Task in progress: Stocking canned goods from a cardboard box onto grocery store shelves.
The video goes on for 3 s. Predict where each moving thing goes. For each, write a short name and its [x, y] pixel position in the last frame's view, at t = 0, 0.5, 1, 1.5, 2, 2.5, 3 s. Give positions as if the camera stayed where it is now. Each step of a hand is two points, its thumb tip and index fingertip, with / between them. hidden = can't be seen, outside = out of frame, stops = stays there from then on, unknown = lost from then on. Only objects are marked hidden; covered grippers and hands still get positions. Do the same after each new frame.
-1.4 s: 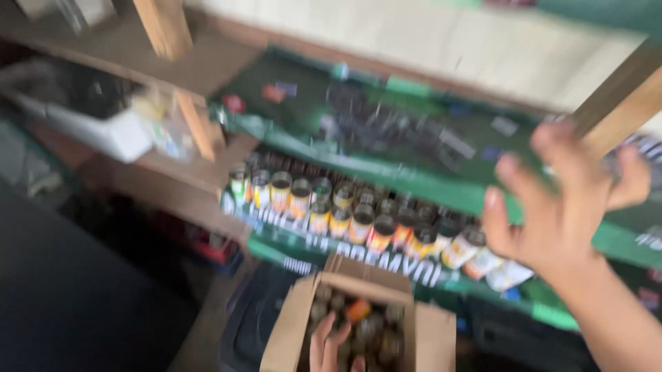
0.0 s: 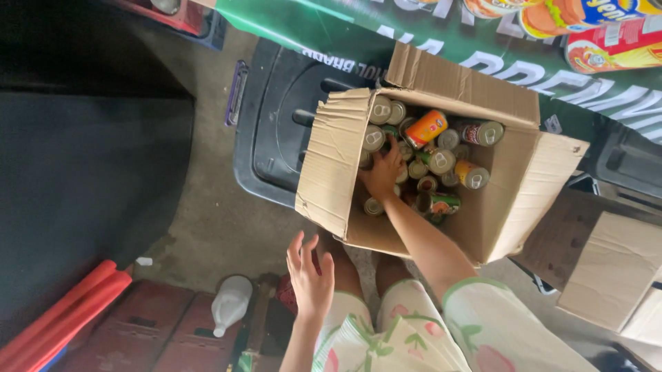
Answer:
green Lucky can: hidden [389, 217] [345, 255] [339, 248] [336, 249] stops
left hand: [327, 255]/[316, 240] [398, 238]/[380, 198] [363, 258]/[346, 241] [357, 252]/[338, 239] [354, 250]/[335, 238] [355, 250]/[332, 237] [352, 251]/[329, 239]
right hand: [354, 171]/[372, 147] [405, 209]/[396, 205] [373, 171]/[385, 153] [385, 190]/[400, 161] [413, 191]/[422, 169] [406, 186]/[418, 160] [408, 179]/[412, 160]

